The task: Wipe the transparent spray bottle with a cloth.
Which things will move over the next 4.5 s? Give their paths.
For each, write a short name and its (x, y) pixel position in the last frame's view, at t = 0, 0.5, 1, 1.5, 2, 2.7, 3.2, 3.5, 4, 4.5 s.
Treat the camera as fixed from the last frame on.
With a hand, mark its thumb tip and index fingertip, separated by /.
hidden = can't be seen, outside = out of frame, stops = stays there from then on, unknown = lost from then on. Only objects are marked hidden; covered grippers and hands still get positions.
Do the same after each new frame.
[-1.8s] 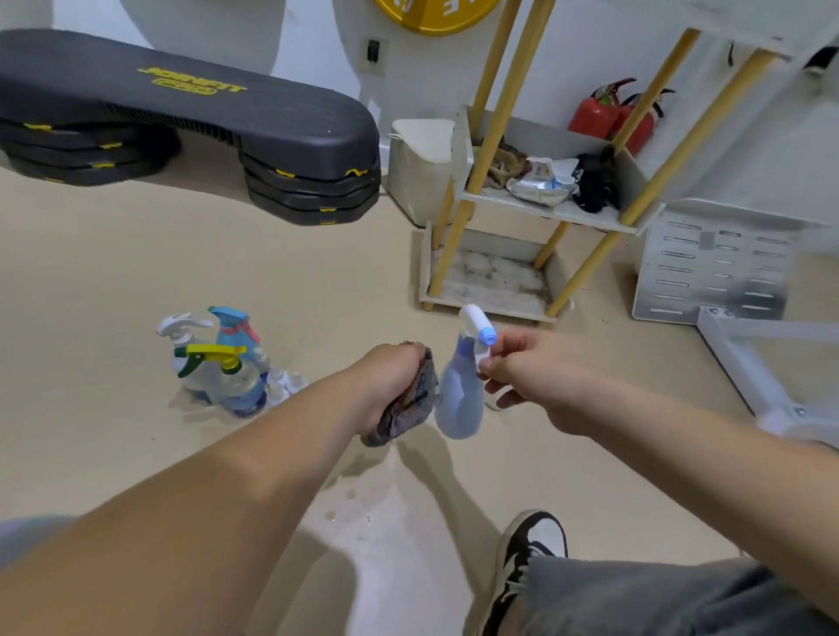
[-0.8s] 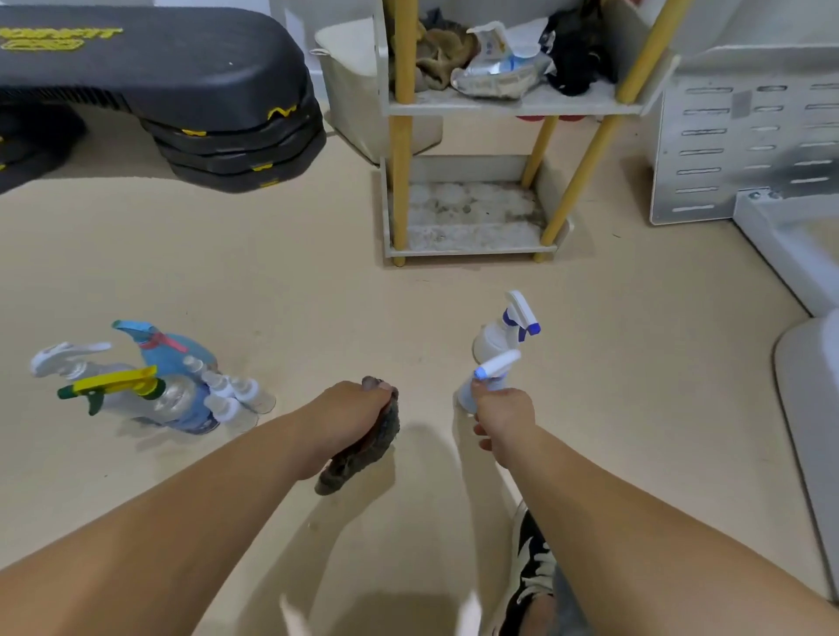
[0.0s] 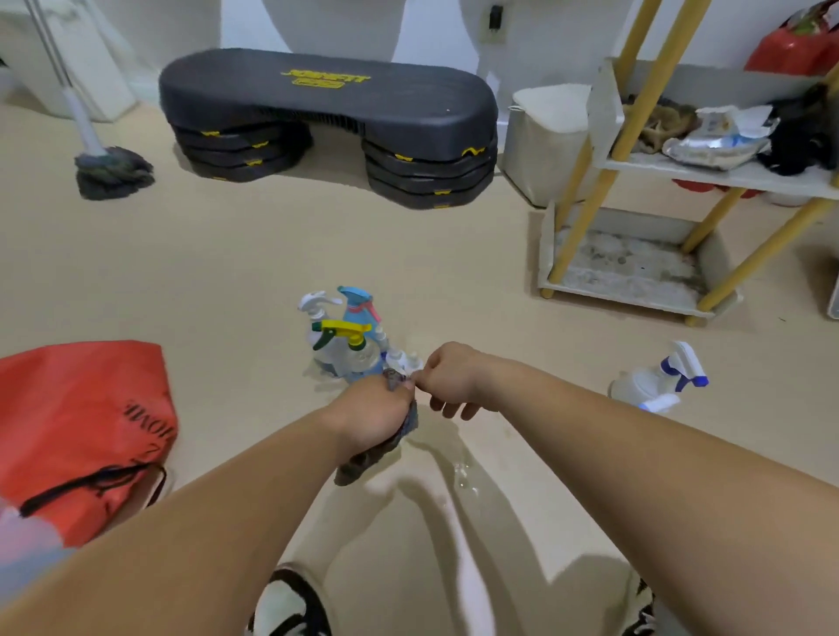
gray cloth: (383, 441) (303, 380) (312, 389) (321, 401) (399, 397) (423, 222) (480, 227) (457, 225) (496, 208) (494, 223)
transparent spray bottle with yellow-green trigger: (358, 354) (358, 354) (358, 354) (351, 392) (442, 329) (478, 317) (473, 326) (489, 314) (505, 328) (534, 363)
left hand: (402, 378)/(404, 414) (345, 327)/(328, 322) (327, 341)/(323, 339) (342, 351)/(335, 351) (412, 295)/(400, 311) (412, 157)/(421, 141) (515, 228)/(532, 206) (456, 172)/(485, 192) (506, 189)/(527, 185) (507, 237)/(518, 215)
right hand: (414, 377)/(426, 394) (385, 339)/(375, 344) (393, 365)/(391, 377) (386, 382)/(394, 402) (438, 322)/(450, 330) (466, 263)/(471, 266) (492, 283)/(470, 278) (503, 279)/(486, 277) (487, 268)/(491, 260) (482, 269)/(511, 273)

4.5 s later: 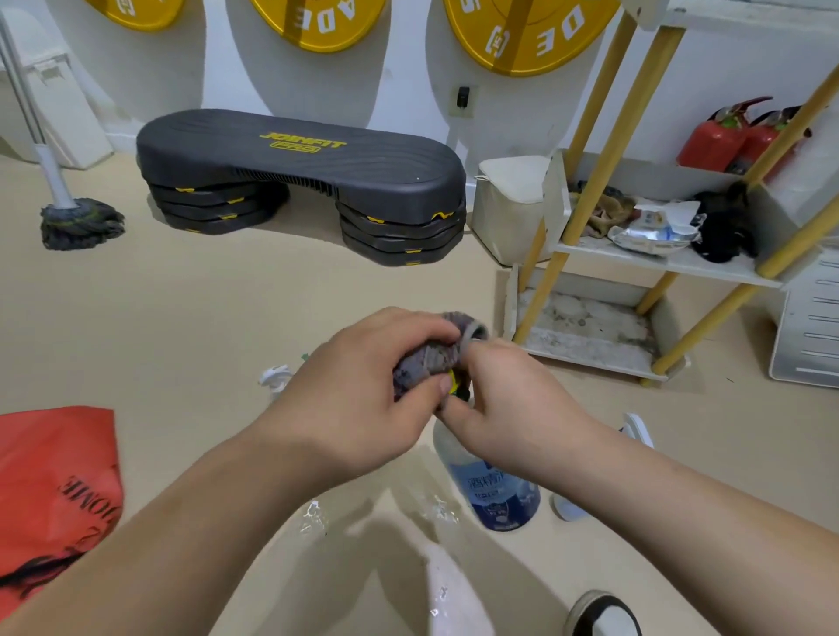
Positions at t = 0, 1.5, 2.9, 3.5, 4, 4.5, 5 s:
gray cloth: (435, 354) (404, 379) (410, 365) (431, 354) (420, 328) (425, 350) (434, 385)
transparent spray bottle with yellow-green trigger: (485, 466) (510, 490) (522, 466) (499, 463) (496, 451) (503, 435) (501, 442)
left hand: (447, 371)/(458, 346) (431, 353)/(396, 365) (404, 350)/(434, 330) (425, 325)/(441, 318) (417, 305)/(433, 291) (398, 322)/(423, 322) (441, 343)/(445, 360)
right hand: (429, 388)/(455, 393) (425, 411)/(432, 418) (451, 394)/(467, 405) (447, 381)/(448, 392) (449, 367)/(471, 385) (483, 348)/(486, 370) (468, 351)/(480, 375)

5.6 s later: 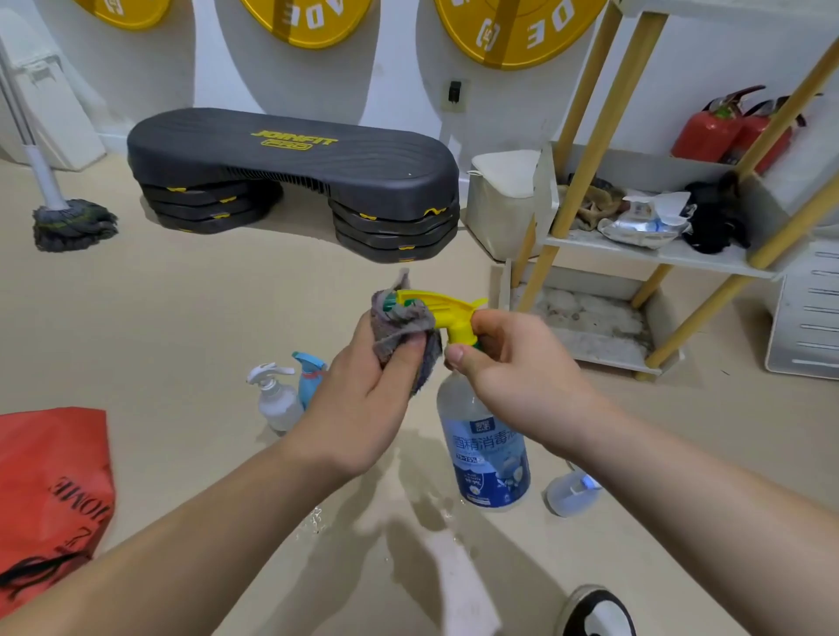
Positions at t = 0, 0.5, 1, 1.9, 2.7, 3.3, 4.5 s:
gray cloth: (404, 333) (368, 392) (414, 405) (375, 411) (383, 386) (357, 330) (413, 369)
transparent spray bottle with yellow-green trigger: (481, 428) (492, 427) (493, 445) (494, 468) (425, 440) (446, 417) (455, 397)
left hand: (412, 326)/(419, 297) (372, 340)/(384, 376) (419, 351)/(445, 351) (396, 371)/(390, 377) (406, 361)/(388, 378) (355, 280)/(370, 310) (422, 351)/(443, 377)
right hand: (448, 350)/(478, 367) (470, 344)/(479, 363) (452, 359)/(479, 378) (417, 393)/(427, 402) (404, 403)/(401, 379) (454, 330)/(442, 327) (466, 308)/(471, 316)

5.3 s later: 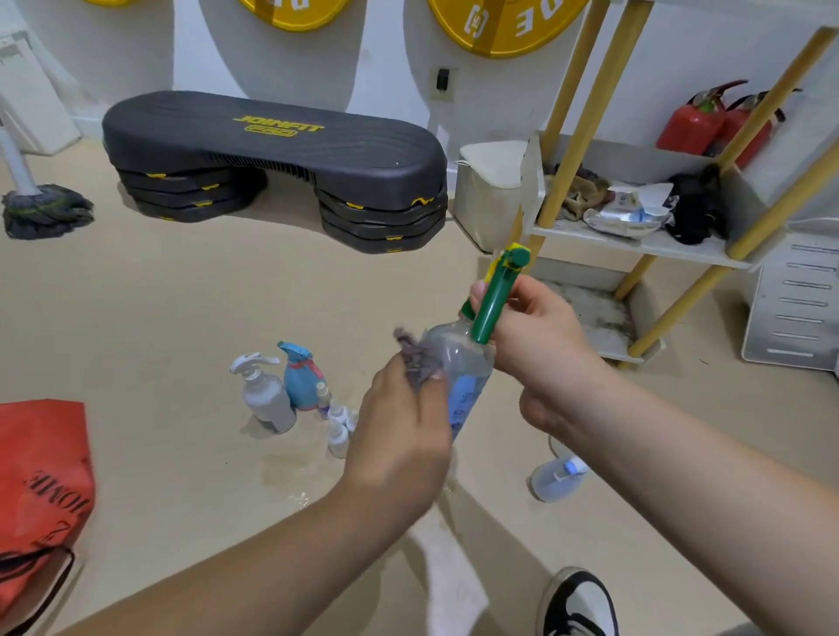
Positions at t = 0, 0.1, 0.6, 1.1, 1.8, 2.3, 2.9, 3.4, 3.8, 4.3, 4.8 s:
gray cloth: (419, 358) (422, 351) (428, 341) (395, 337) (413, 319) (380, 296) (427, 350) (434, 352) (414, 322) (399, 342) (403, 369)
transparent spray bottle with yellow-green trigger: (461, 374) (466, 380) (453, 395) (435, 393) (447, 401) (412, 368) (449, 376) (449, 377) (438, 382) (439, 383) (448, 369)
left hand: (431, 366)/(438, 355) (443, 372)/(455, 352) (436, 340)/(455, 355) (405, 339)/(424, 359) (416, 324)/(437, 340) (397, 302)/(421, 284) (454, 347)/(460, 319) (456, 361)/(450, 314) (414, 311)/(433, 333) (408, 321)/(430, 343) (409, 327)/(435, 363)
right hand: (473, 290)/(468, 294) (458, 299)/(455, 302) (452, 303)/(454, 308) (452, 297)/(450, 302) (452, 314)/(460, 319) (415, 294)/(426, 314) (444, 267)/(448, 318) (438, 264)/(443, 313) (442, 278)/(453, 322) (452, 266)/(454, 306) (474, 266)/(471, 304)

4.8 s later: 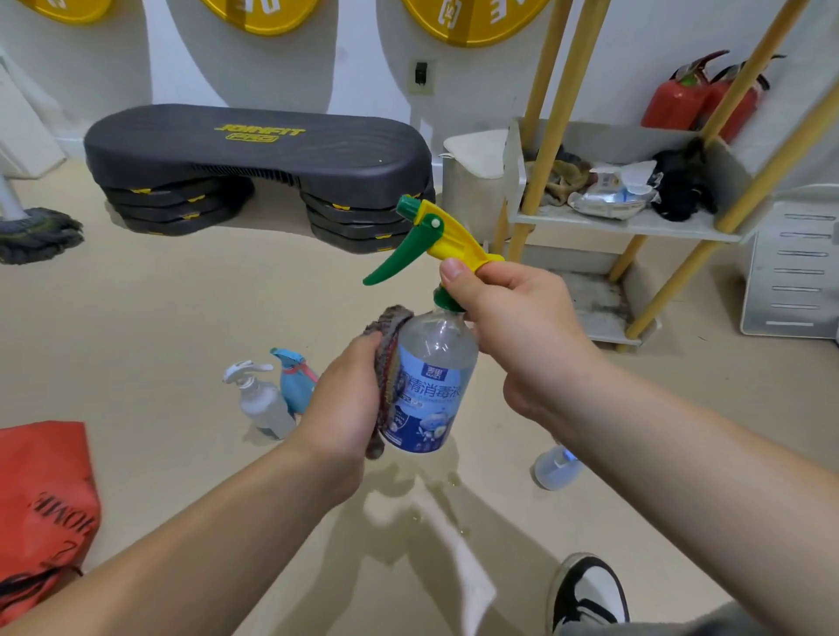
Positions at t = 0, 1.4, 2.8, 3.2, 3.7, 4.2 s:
gray cloth: (385, 367) (417, 442) (390, 336) (399, 371) (435, 372) (401, 454)
transparent spray bottle with yellow-green trigger: (430, 365) (447, 363) (402, 393) (416, 441) (475, 397) (441, 390)
left hand: (389, 325)/(418, 359) (408, 370)/(442, 383) (412, 332)/(414, 333) (413, 354)/(435, 356) (450, 367)/(460, 367) (408, 378)/(450, 396)
right hand: (447, 258)/(450, 297) (463, 262)/(462, 282) (440, 235)/(421, 282) (427, 284)/(418, 305) (411, 293)/(422, 294) (465, 256)/(463, 267)

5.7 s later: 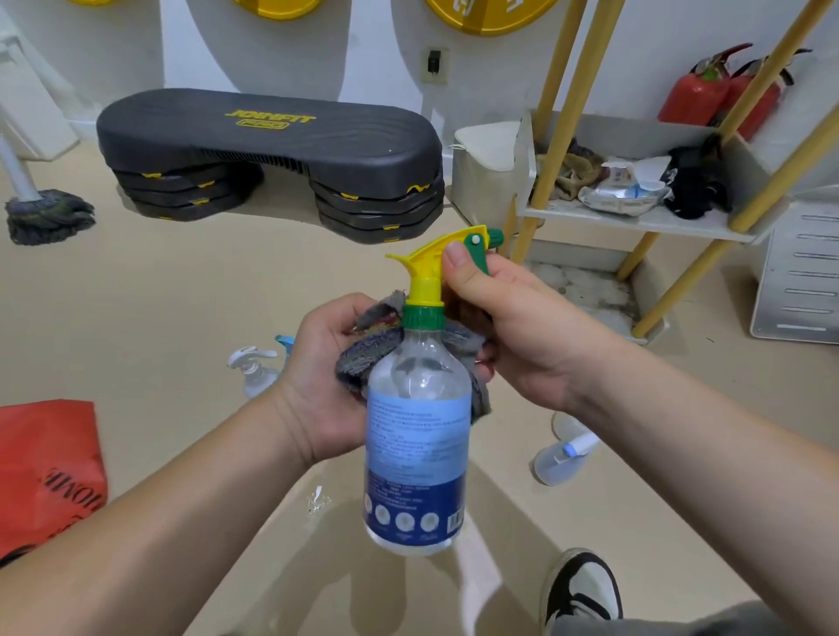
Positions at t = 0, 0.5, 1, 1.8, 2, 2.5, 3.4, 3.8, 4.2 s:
gray cloth: (383, 354) (408, 365) (419, 436) (415, 357) (417, 328) (397, 320) (371, 314) (347, 288) (321, 269)
transparent spray bottle with yellow-green trigger: (418, 426) (436, 405) (447, 370) (435, 410) (429, 401) (437, 369) (409, 423) (412, 385) (468, 398)
left hand: (395, 321)/(420, 328) (410, 324)/(438, 329) (400, 395)/(440, 406) (433, 325)/(441, 326) (425, 314)/(433, 322) (404, 321)/(419, 324) (405, 269)/(410, 285) (364, 234)/(380, 271) (285, 200)/(339, 230)
right hand: (440, 253)/(433, 287) (440, 269)/(441, 287) (465, 253)/(463, 262) (435, 278)/(446, 288) (432, 269)/(486, 291) (417, 318)/(412, 326) (414, 315)/(408, 330) (402, 325)/(407, 304) (426, 306)/(423, 324)

